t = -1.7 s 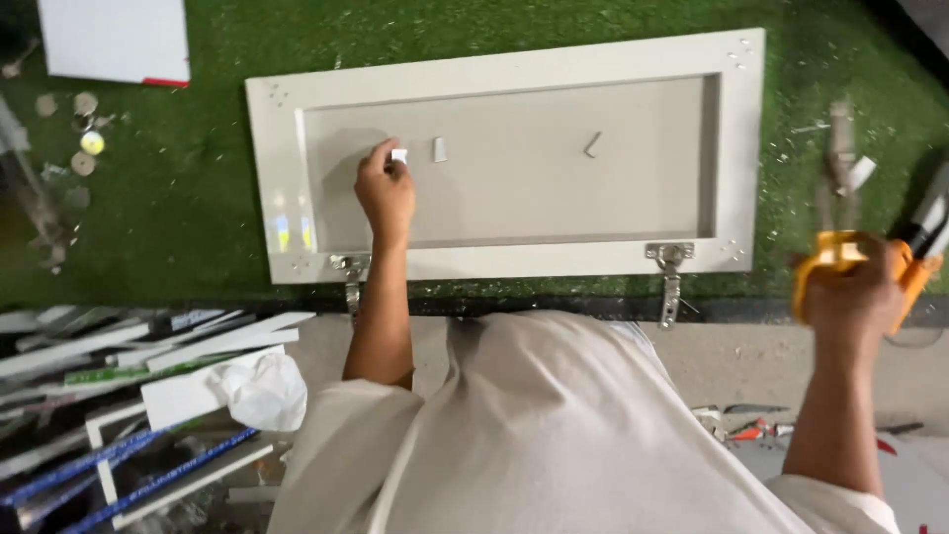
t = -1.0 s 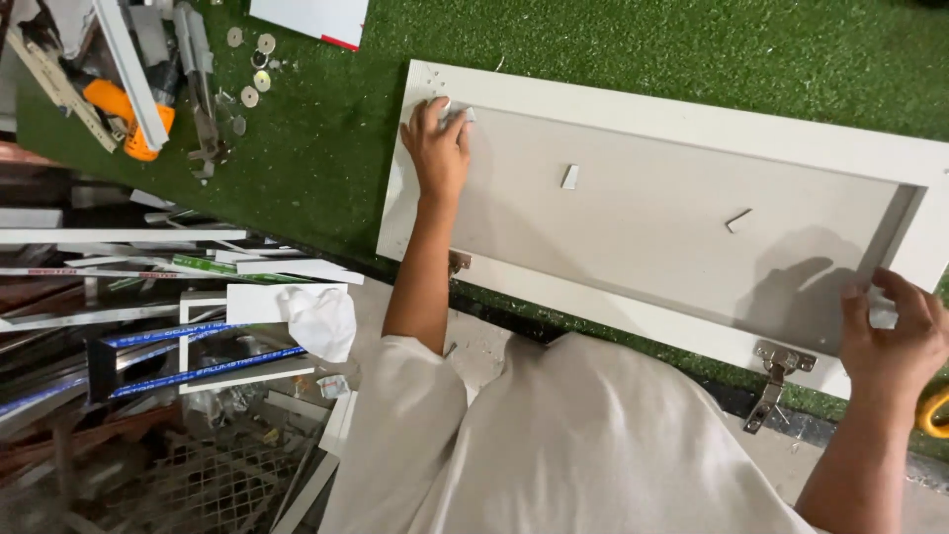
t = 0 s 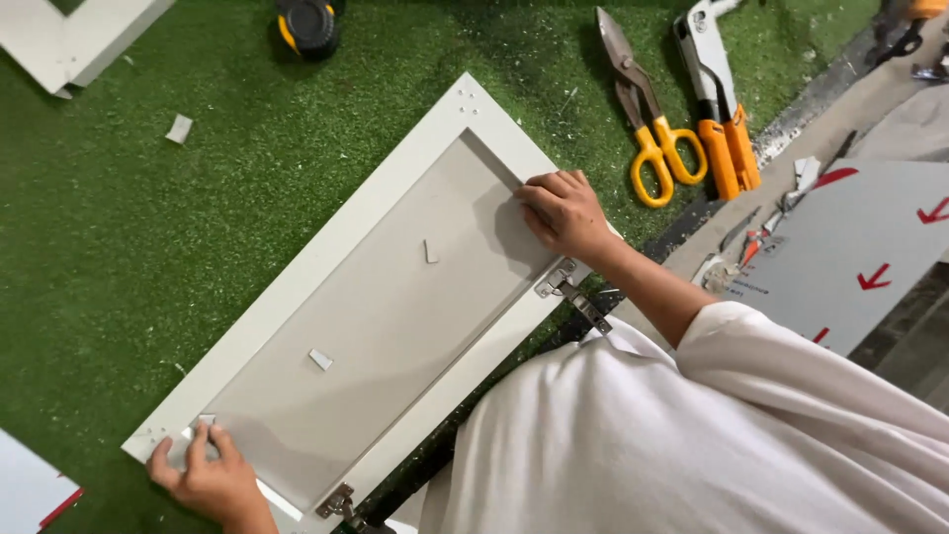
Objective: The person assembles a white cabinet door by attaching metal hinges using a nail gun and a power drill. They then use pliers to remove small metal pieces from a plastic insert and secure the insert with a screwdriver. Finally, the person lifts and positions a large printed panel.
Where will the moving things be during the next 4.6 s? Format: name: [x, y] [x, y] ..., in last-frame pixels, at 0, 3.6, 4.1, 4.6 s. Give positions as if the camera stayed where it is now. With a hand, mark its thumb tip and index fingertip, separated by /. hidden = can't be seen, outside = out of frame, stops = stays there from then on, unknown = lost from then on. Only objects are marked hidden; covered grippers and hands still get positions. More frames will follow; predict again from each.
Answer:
white cabinet door with hinges: [378, 314] [398, 299] stops
left hand: [206, 418]/[199, 420] [293, 478]/[241, 511] [289, 494]/[226, 527] [281, 508]/[231, 529]

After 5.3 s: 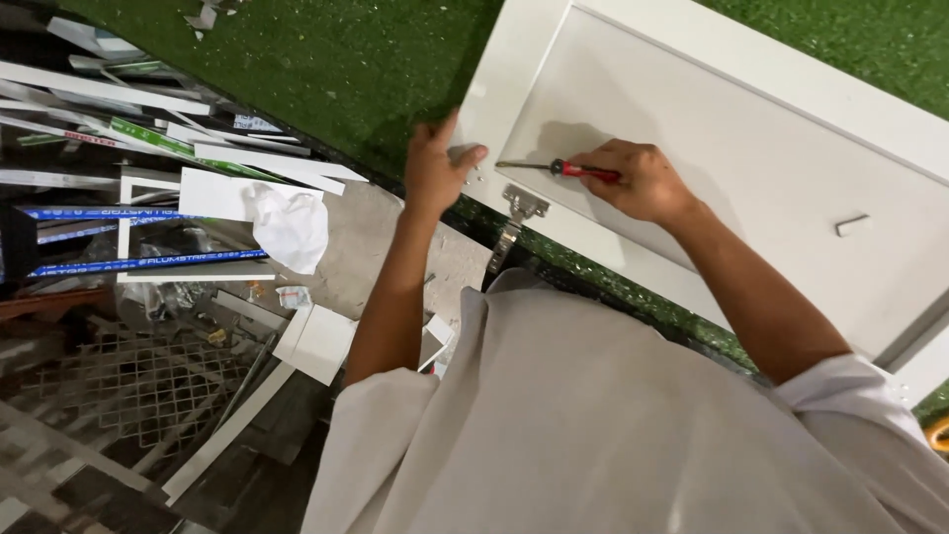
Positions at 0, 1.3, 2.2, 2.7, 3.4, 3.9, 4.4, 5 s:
red-handled screwdriver: [571, 169] [582, 64] outside outside outside outside outside outside
small L-shaped metal clip: [851, 225] [851, 225] [907, 244] outside outside hidden hidden hidden
left hand: [487, 149]/[457, 111] [533, 98]/[505, 36] [898, 235]/[915, 240] outside outside outside outside outside
right hand: [582, 179]/[573, 160] [578, 115]/[584, 57] outside outside outside outside [916, 286]/outside [913, 275]/outside

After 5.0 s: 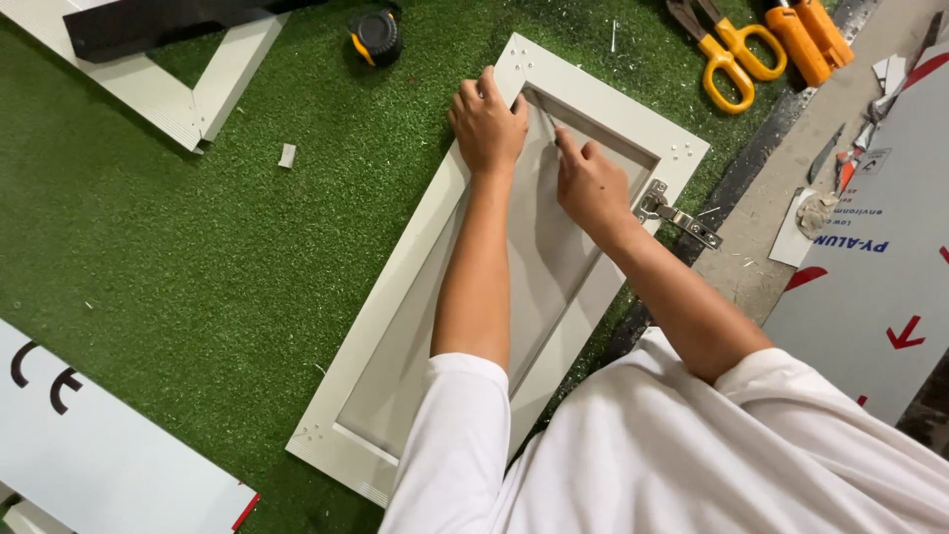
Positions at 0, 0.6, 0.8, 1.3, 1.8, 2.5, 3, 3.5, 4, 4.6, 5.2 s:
red-handled screwdriver: [560, 142] [554, 136] [558, 138] [726, 189] [744, 115] [697, 108] [715, 11] [559, 123] [559, 172] [545, 177] [553, 148]
small L-shaped metal clip: [286, 156] [286, 156] [286, 156] [456, 159] [629, 162] [641, 160] [649, 156] [649, 156] [649, 156] [649, 156] hidden
left hand: [517, 90]/[488, 69] [518, 96]/[486, 73] [521, 97]/[489, 73] [289, 164]/[296, 168] [631, 165]/[624, 164] [647, 158]/[641, 158] [667, 211]/[625, 210] [605, 199]/[543, 214] [636, 156]/[530, 198] [615, 154]/[526, 201] [631, 156]/[526, 196]
right hand: [563, 155]/[558, 126] [553, 162]/[545, 125] [555, 173]/[547, 136] [725, 201]/[723, 165] [736, 131]/[731, 96] [676, 144]/[684, 91] [734, 16]/outside [536, 116]/[547, 136] [533, 194]/[535, 186] [530, 191]/[533, 186] [530, 163]/[532, 159]

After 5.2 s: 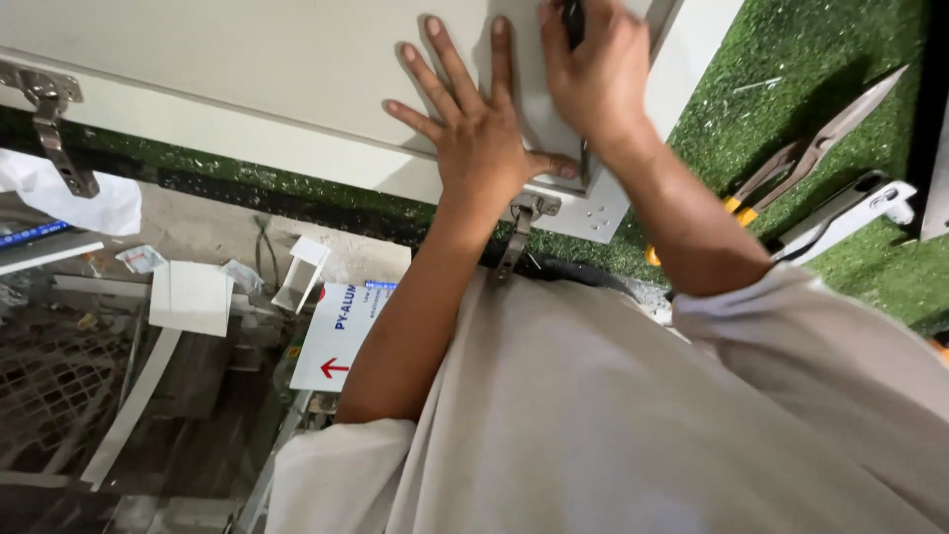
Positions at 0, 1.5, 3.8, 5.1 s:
red-handled screwdriver: [575, 52] [802, 113] hidden hidden
left hand: [576, 167]/[493, 27] [346, 214]/[292, 120] outside outside
right hand: [546, 16]/[554, 18] [773, 314]/[814, 307] outside outside

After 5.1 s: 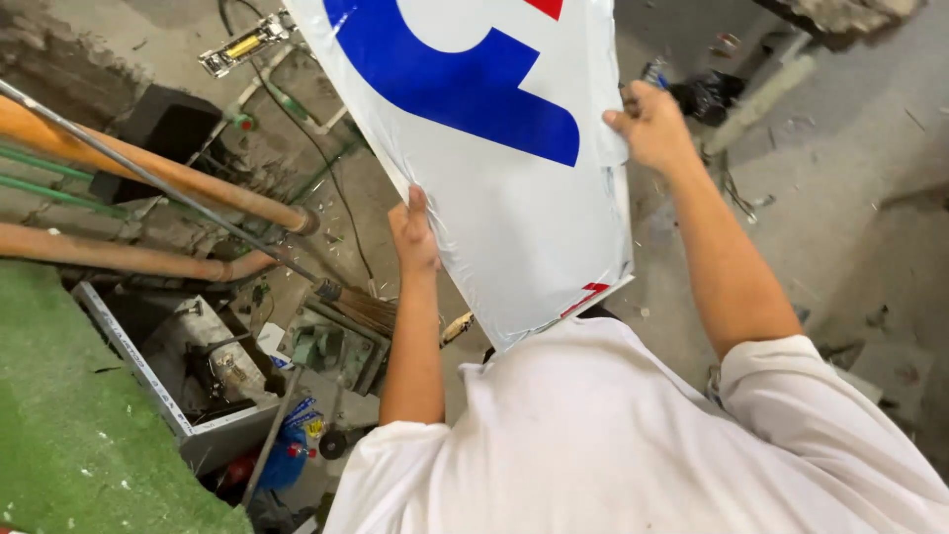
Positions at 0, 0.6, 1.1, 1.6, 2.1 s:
large white panel with red and blue logo: [489, 133] outside outside outside outside
left hand: [415, 189]/[418, 223] outside outside outside outside
right hand: [607, 115]/[623, 117] outside outside outside outside

